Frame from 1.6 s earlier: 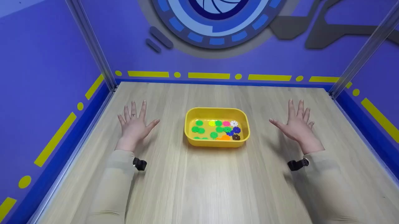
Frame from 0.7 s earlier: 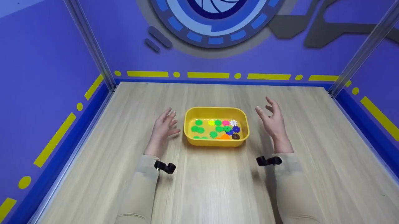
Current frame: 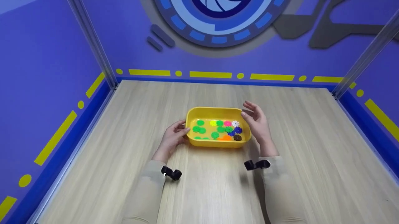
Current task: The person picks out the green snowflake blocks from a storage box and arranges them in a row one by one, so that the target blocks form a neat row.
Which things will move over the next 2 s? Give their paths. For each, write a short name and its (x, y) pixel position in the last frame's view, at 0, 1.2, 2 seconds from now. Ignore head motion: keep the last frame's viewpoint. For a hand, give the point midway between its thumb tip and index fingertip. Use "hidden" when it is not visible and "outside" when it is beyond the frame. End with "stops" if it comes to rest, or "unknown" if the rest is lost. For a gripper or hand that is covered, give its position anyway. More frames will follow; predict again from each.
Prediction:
right hand: (246, 109) (232, 133) (233, 134)

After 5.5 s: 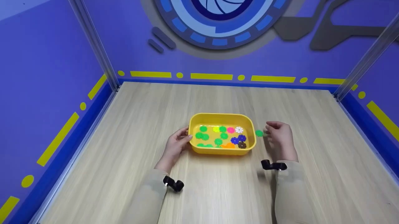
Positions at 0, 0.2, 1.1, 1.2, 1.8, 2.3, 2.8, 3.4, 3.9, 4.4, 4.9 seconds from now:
green snowflake block: (218, 142) (218, 142) (218, 142) (218, 142) (218, 142) (217, 141) (217, 142) (225, 138) (237, 132) (251, 127) (264, 126)
right hand: (269, 127) (268, 124) (236, 125) (231, 127) (222, 137) (219, 143) (218, 143) (228, 137) (241, 131) (256, 126) (268, 126)

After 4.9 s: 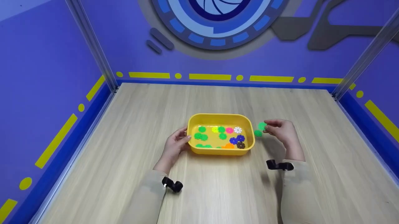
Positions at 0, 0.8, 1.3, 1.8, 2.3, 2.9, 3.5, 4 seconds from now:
green snowflake block: (262, 126) (267, 133) stops
right hand: (267, 126) (271, 133) (272, 133) (273, 133) (274, 129) (269, 123) (244, 126) (224, 145)

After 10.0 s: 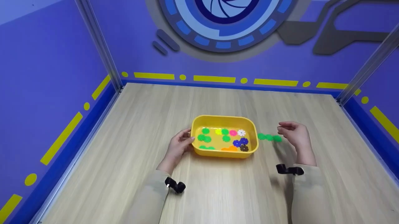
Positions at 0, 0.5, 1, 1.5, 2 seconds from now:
right hand: (280, 128) (266, 127) (239, 136) (226, 151) (225, 151)

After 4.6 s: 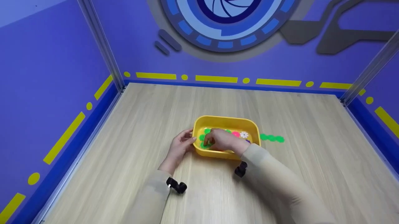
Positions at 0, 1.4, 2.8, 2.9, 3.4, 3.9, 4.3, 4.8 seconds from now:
green snowflake block: (211, 144) (229, 134) (287, 128) (288, 129) (291, 133) (289, 138) stops
right hand: (209, 149) (232, 135) (290, 128) (291, 129) (294, 134) (294, 138) stops

